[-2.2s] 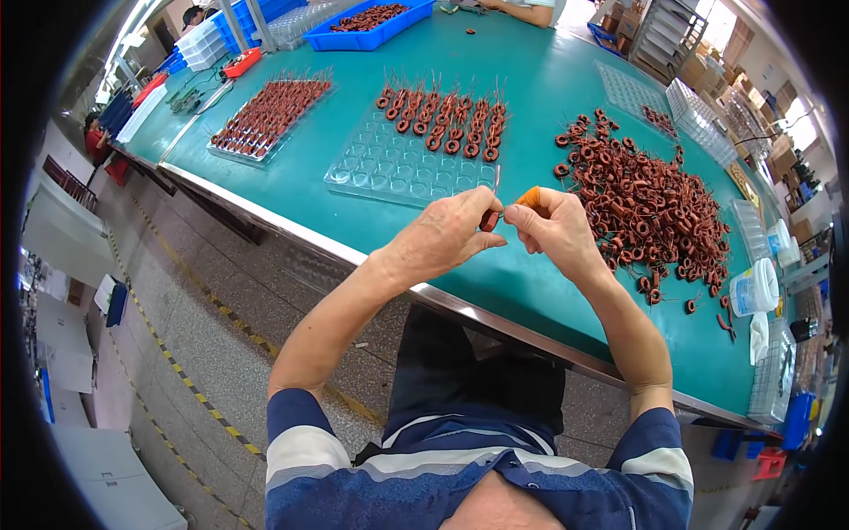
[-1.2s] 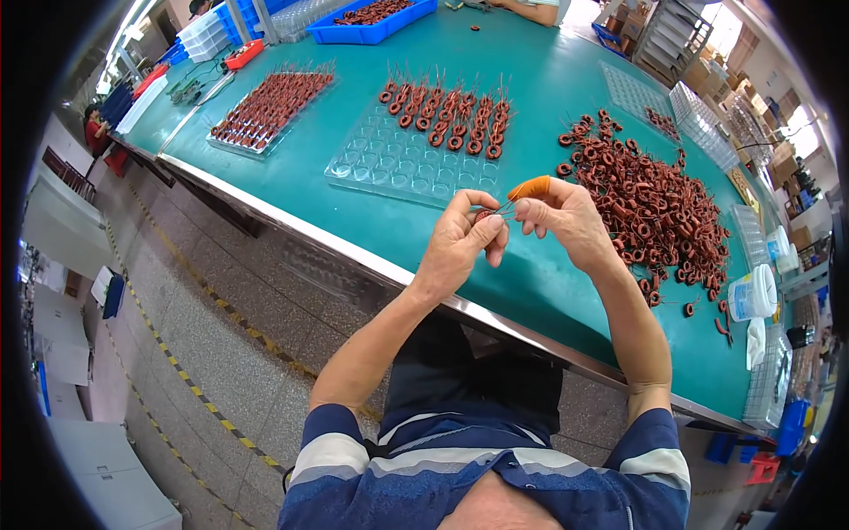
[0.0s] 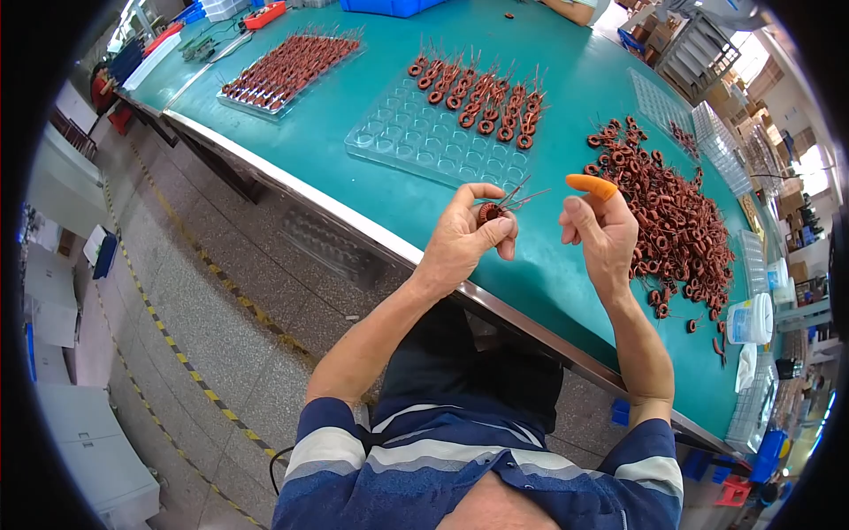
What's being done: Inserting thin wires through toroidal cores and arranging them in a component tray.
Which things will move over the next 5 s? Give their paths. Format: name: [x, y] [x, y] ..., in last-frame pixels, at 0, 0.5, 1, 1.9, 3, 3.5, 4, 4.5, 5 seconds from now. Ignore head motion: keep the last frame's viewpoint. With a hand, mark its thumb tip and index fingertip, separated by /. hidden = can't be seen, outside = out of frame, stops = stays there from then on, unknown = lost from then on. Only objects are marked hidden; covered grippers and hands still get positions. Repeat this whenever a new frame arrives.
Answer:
copper-wound toroidal core: [491, 215] [476, 212] [465, 208] [404, 77] stops
copper-wound toroidal core: [594, 140] [594, 140] [594, 140] hidden [583, 128] [507, 185] [524, 208] [489, 192] [496, 194]
left hand: [509, 217]/[501, 195] [496, 213]/[503, 206] [485, 208]/[491, 202] [486, 225]/[490, 215] [486, 201]/[489, 193] [500, 166]/[521, 181] [522, 187]/[526, 200] [494, 174]/[505, 193] [514, 188]/[524, 191]
right hand: [563, 202]/[566, 184] [540, 214]/[554, 183] [497, 201]/[498, 192] [421, 64]/[425, 55] [579, 142]/[575, 118] [536, 213]/[549, 156] [537, 193]/[534, 187] [526, 183]/[529, 179] [542, 189]/[542, 186]

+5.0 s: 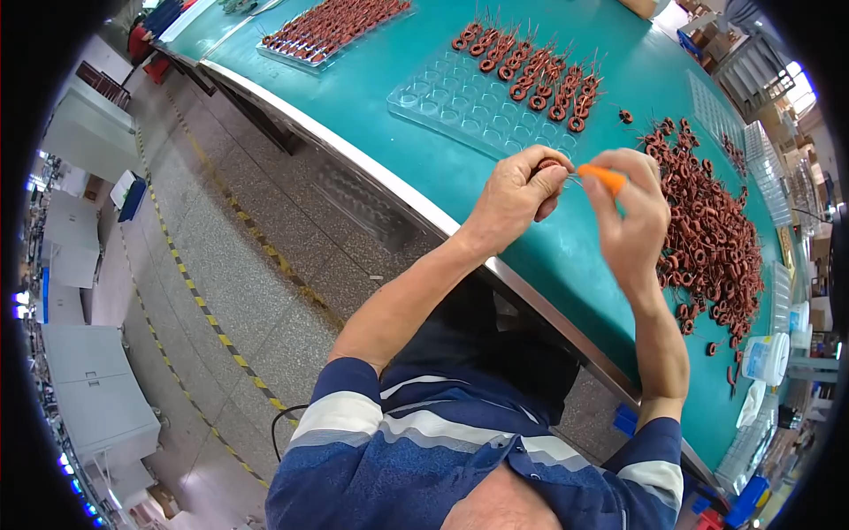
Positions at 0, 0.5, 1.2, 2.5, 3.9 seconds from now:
left hand: [566, 167]/[575, 173] [560, 182]/[574, 172] [560, 190]/[566, 170] [555, 184]/[559, 162] [548, 171]/[554, 162]
right hand: [595, 174]/[595, 171] [600, 161]/[583, 163] [601, 181]/[593, 177] [599, 164]/[570, 184] [577, 172]/[575, 174]

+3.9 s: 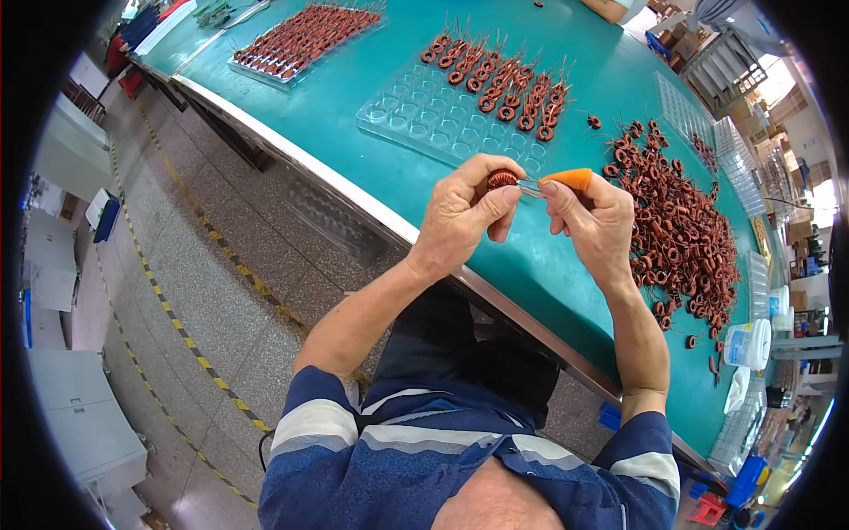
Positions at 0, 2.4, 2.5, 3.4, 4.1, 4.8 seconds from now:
copper-wound toroidal core: [503, 182] [525, 184] [523, 184] [530, 179] [482, 167] [434, 61]
left hand: [516, 188]/[521, 177] [530, 190]/[534, 181] [528, 187]/[533, 180] [532, 174]/[541, 179] [488, 164]/[501, 169] [455, 163]/[436, 139]
right hand: [545, 186]/[542, 187] [558, 181]/[554, 179] [557, 182]/[554, 179] [553, 181]/[560, 172] [516, 161]/[519, 146] [450, 48]/[453, 52]

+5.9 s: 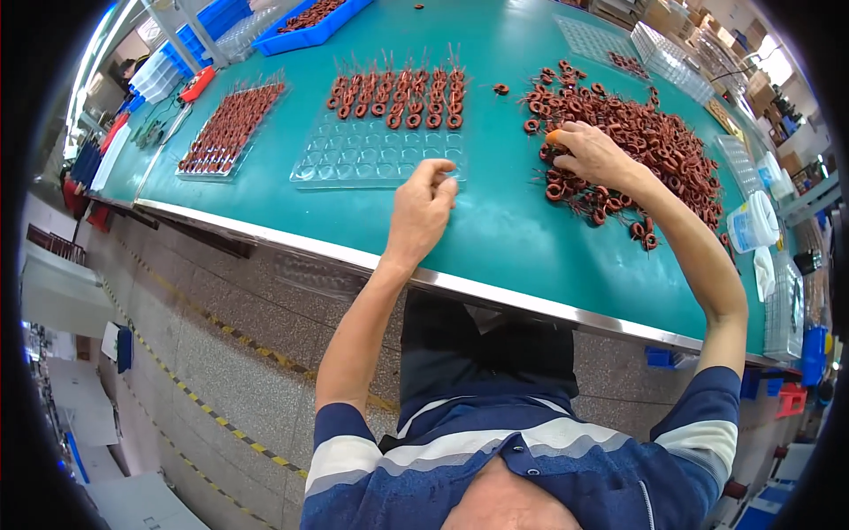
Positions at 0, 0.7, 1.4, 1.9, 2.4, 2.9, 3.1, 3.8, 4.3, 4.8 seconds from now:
copper-wound toroidal core: [550, 151] [545, 135] [508, 156] [503, 163] [488, 167] [460, 153] [459, 157] [461, 168] stops
left hand: [452, 179]/[451, 169] [541, 137]/[543, 134] [503, 136]/[514, 146] [511, 164]/[521, 154] [502, 159]/[503, 159] [474, 156]/[472, 142] [475, 158]/[472, 143] [474, 171]/[476, 156] [477, 177]/[482, 164] [473, 173]/[481, 167]
right hand: [559, 158]/[551, 139] [557, 124]/[555, 121] [526, 148]/[536, 145] [533, 146]/[537, 144] [532, 143]/[527, 142] [519, 128]/[505, 139] [501, 146]/[487, 159] [502, 151]/[485, 166] [503, 157]/[499, 157] [510, 147]/[499, 153]

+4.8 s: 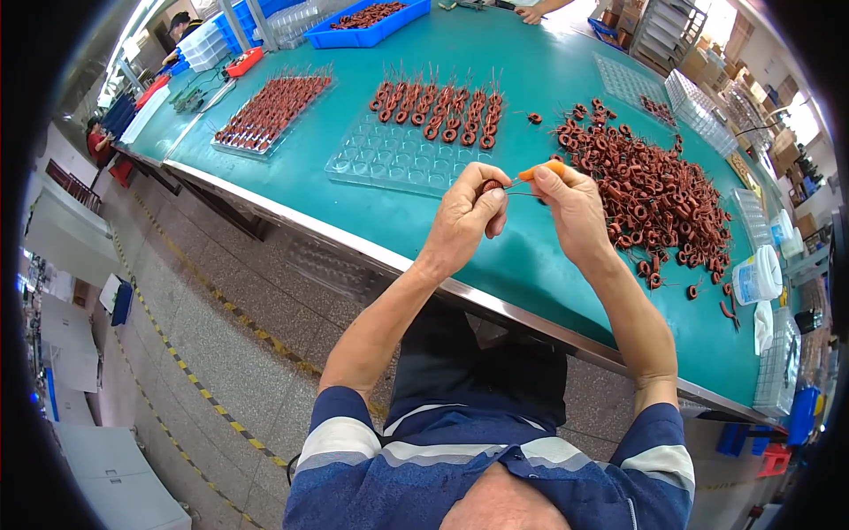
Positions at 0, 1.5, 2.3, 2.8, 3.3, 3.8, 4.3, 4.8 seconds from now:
copper-wound toroidal core: [492, 188] [500, 192] [498, 198] [494, 191] [444, 202] [393, 100] [368, 114] [368, 114]
left hand: [497, 190]/[505, 186] [515, 206]/[505, 189] [506, 196]/[509, 185] [494, 186]/[502, 194] [454, 195]/[457, 198] [421, 201]/[416, 190] [416, 202]/[415, 195] [417, 204]/[417, 200]
right hand: [535, 171]/[524, 176] [528, 175]/[522, 197] [523, 184]/[508, 178] [519, 174]/[521, 163] [460, 185]/[466, 174] [389, 90]/[395, 87] [423, 68]/[430, 55] [543, 130]/[536, 114]

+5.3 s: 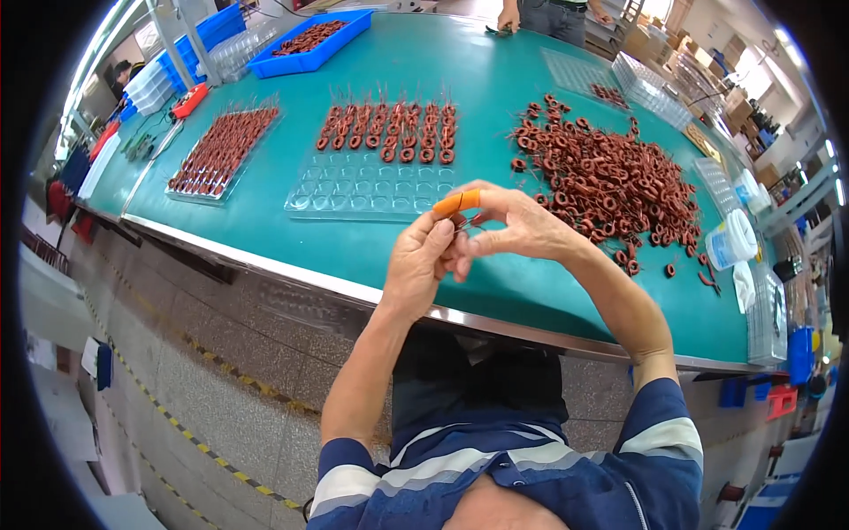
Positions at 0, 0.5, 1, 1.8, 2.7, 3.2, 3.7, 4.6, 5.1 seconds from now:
copper-wound toroidal core: [454, 227] [442, 223] [460, 235] [442, 227] [437, 232] [456, 242] [439, 223] [471, 215] [457, 213]
left hand: [447, 218]/[466, 211] [443, 209]/[459, 211] [458, 213]/[478, 222] [450, 224]/[456, 213] [435, 212]/[458, 228] [457, 239]/[465, 229] [435, 218]/[436, 214] [470, 229]/[464, 206] [465, 204]/[466, 199]
right hand: [464, 238]/[446, 209] [487, 217]/[505, 214] [485, 225]/[489, 207] [486, 185]/[471, 192] [474, 203]/[471, 210] [483, 203]/[477, 215] [471, 192]/[457, 204] [477, 203]/[478, 217] [481, 200]/[481, 207]

